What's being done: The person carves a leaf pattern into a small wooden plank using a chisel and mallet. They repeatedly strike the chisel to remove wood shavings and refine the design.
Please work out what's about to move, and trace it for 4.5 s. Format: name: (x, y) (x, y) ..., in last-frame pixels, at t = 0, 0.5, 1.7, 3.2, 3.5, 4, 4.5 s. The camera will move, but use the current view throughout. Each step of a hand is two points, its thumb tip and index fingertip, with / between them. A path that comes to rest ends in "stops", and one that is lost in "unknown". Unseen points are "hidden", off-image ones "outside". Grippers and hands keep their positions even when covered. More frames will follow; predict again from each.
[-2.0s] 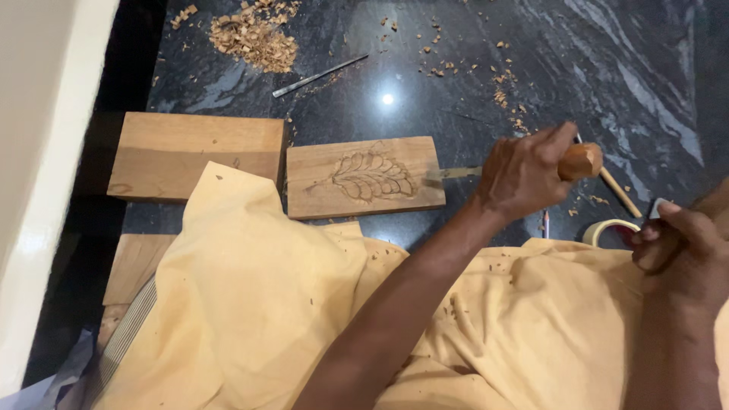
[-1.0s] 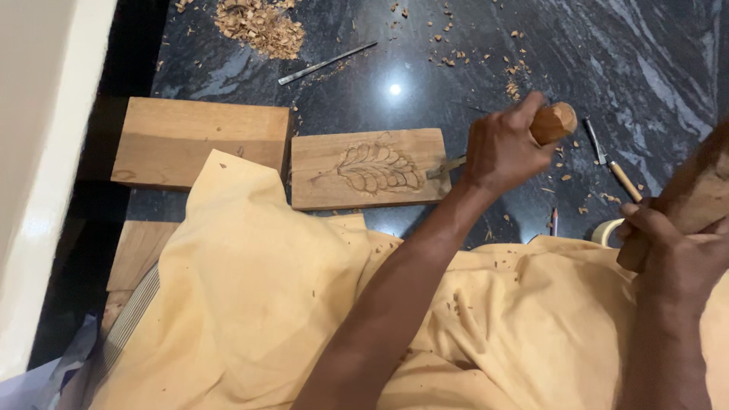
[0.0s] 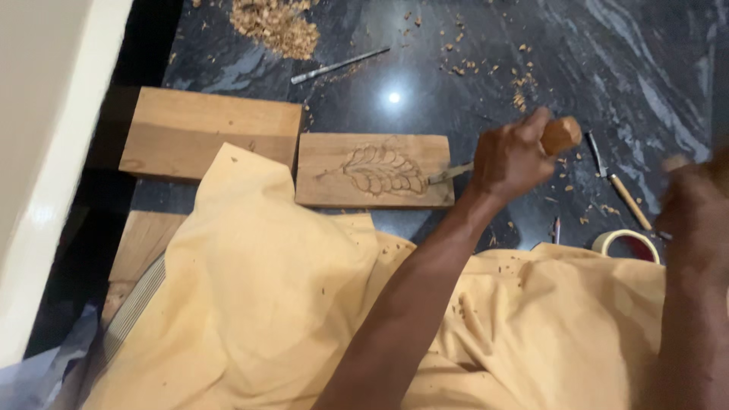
wooden mallet: (715, 173) (612, 159) (703, 195) (620, 157) (671, 157) (681, 157) (679, 174)
left hand: (551, 145)/(545, 126) (535, 160)/(541, 123) (550, 168)/(550, 148) (532, 156)/(534, 136) (529, 156)/(532, 139) (553, 150)/(560, 121) (560, 145)/(542, 124)
right hand: (666, 182)/(672, 186) (596, 216)/(637, 193) (640, 202)/(684, 195) (591, 210)/(631, 197) (593, 201)/(640, 188) (600, 193)/(643, 183) (608, 188)/(644, 187)

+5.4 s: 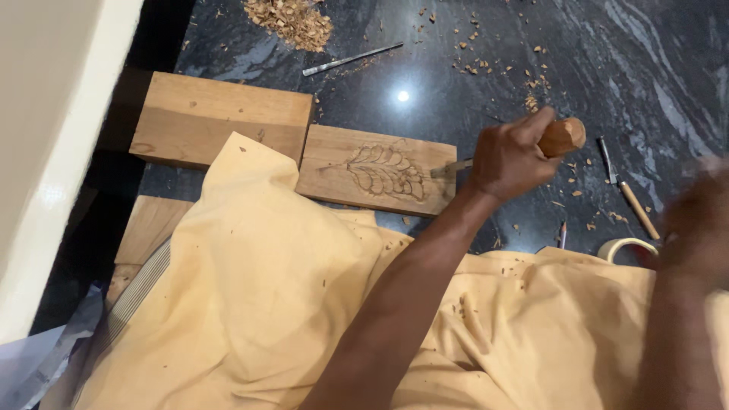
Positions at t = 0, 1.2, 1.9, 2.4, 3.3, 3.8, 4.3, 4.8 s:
wooden-handled chisel: (516, 150) (498, 149) (525, 152) (509, 147) (505, 143) (499, 142) (482, 138) (502, 138)
wooden mallet: hidden (691, 126) (704, 187) (699, 196) (699, 158) (686, 138) (621, 130) (697, 181)
left hand: (562, 145)/(549, 127) (538, 139)/(535, 118) (572, 150)/(576, 127) (551, 139)/(551, 118) (542, 140)/(545, 110) (535, 134)/(536, 108) (528, 119)/(518, 98) (562, 132)/(548, 99)
right hand: (663, 192)/(689, 188) (619, 174)/(662, 158) (639, 185)/(679, 189) (646, 183)/(670, 196) (628, 160)/(655, 154) (612, 162)/(665, 152) (577, 183)/(622, 158) (654, 178)/(653, 189)

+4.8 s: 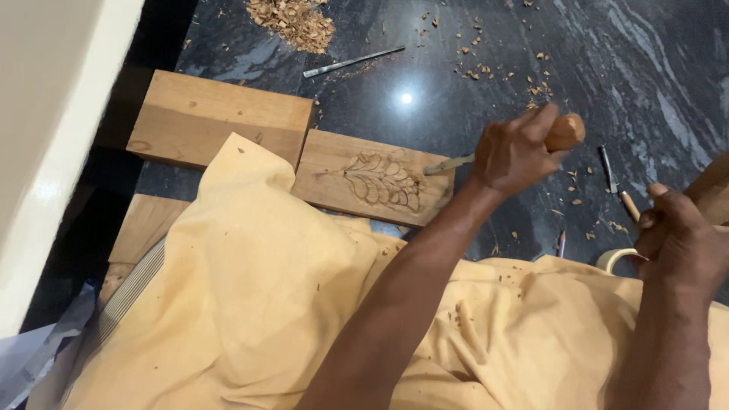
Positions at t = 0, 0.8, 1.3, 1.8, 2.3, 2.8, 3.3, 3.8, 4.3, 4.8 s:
wooden-handled chisel: (508, 149) (504, 147) (506, 150) (500, 152) (498, 146) (494, 142) (503, 142) (504, 146) stops
wooden mallet: (704, 199) hidden hidden (607, 137) (691, 164) (659, 128) (669, 163) (681, 190) (688, 193) (647, 130)
left hand: (569, 145)/(556, 111) (554, 135)/(545, 116) (557, 143)/(547, 121) (546, 142)/(545, 122) (533, 140)/(536, 117) (532, 137)/(525, 114) (553, 138)/(556, 105) (556, 142)/(547, 113) (549, 143)/(547, 116) (536, 146)/(544, 114)
right hand: (660, 195)/(660, 205) (670, 197)/(671, 203) (667, 203)/(669, 206) (601, 190)/(615, 187) (631, 162)/(628, 161) (585, 179)/(623, 164) (600, 191)/(637, 191) (628, 185)/(634, 202) (643, 175)/(644, 191) (588, 182)/(609, 182)

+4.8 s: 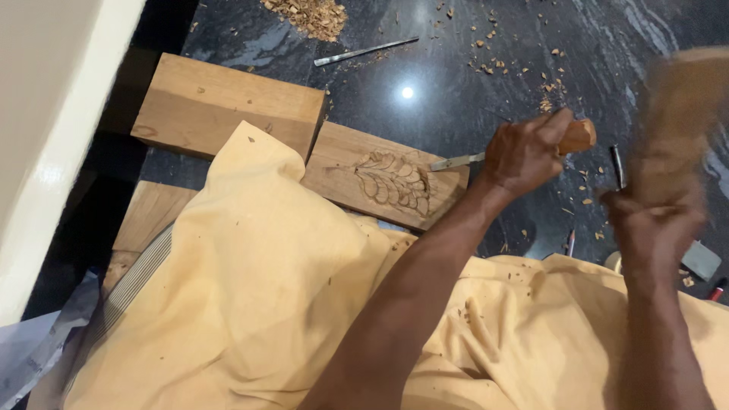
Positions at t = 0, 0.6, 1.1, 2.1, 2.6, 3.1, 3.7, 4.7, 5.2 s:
wooden-handled chisel: (516, 149) (505, 154) (513, 151) (521, 143) (522, 143) (517, 127) (515, 141) (510, 142) (483, 141)
wooden mallet: (674, 139) (694, 172) (685, 147) (696, 196) (695, 194) (713, 211) (656, 148) (612, 147) (688, 169)
left hand: (555, 150)/(567, 117) (543, 152)/(549, 128) (547, 152)/(550, 120) (568, 143)/(570, 116) (570, 140)/(568, 115) (566, 119)/(559, 97) (556, 148)/(567, 109) (549, 145)/(556, 113) (518, 122)/(511, 98)
right hand: (607, 190)/(629, 191) (624, 176)/(639, 178) (600, 193)/(642, 185) (630, 206)/(671, 212) (629, 208)/(684, 212) (665, 195)/(667, 210) (583, 191)/(625, 179) (577, 191)/(604, 187) (619, 221)/(658, 208)

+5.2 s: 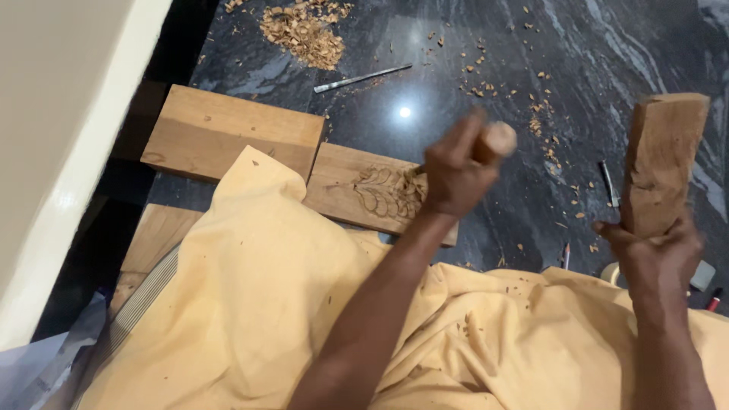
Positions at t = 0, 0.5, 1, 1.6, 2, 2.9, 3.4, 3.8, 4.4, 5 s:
wooden-handled chisel: (465, 155) (462, 92) (517, 137) (493, 130) (487, 131) (478, 122) (470, 124) (470, 126) (415, 63) (413, 69)
wooden mallet: (658, 173) (661, 173) (644, 188) (638, 190) (637, 189) (624, 113) (617, 69) (568, 99) (656, 153) (648, 170)
left hand: (496, 136)/(486, 114) (510, 76)/(500, 42) (560, 138)/(571, 95) (536, 120)/(537, 84) (525, 117)/(523, 94) (512, 110)/(508, 82) (497, 109)/(497, 92) (503, 106)/(498, 85) (456, 12)/(439, 26) (425, 7)/(420, 23)
right hand: (600, 225)/(636, 211) (591, 213)/(622, 207) (587, 206)/(610, 205) (582, 207)/(610, 205) (583, 207)/(607, 204) (562, 130)/(585, 114) (559, 122)/(587, 101) (556, 144)/(583, 127) (593, 192)/(614, 197) (588, 191)/(607, 198)

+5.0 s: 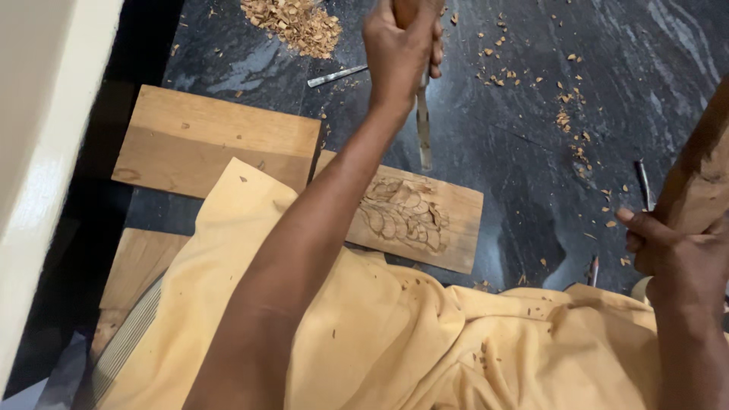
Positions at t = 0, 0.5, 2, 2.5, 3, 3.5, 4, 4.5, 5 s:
wooden-handled chisel: (420, 71) (440, 82) (425, 78) (412, 146) (296, 139) (244, 156) stops
wooden mallet: (697, 182) (684, 159) (637, 214) (523, 227) (523, 241) (525, 258) stops
thin metal gouge: (351, 71) (351, 71) (351, 71) (351, 71) (351, 71) (351, 71) (373, 74) (374, 74) (388, 193)
left hand: outside/(427, 14) (480, 29)/(464, 32) (469, 27)/(461, 34) (450, 161)/(441, 147) (335, 180)/(327, 155) (261, 178)/(263, 162) (374, 78)/(375, 72) (365, 72)/(368, 76) (405, 195)/(402, 193)
right hand: (626, 210)/(649, 219) (612, 199)/(633, 214) (590, 269)/(618, 257) (520, 283)/(551, 265) (522, 293)/(551, 279) (611, 249)/(641, 234) (574, 233)/(592, 223) (572, 230)/(590, 218) (534, 266)/(551, 250)

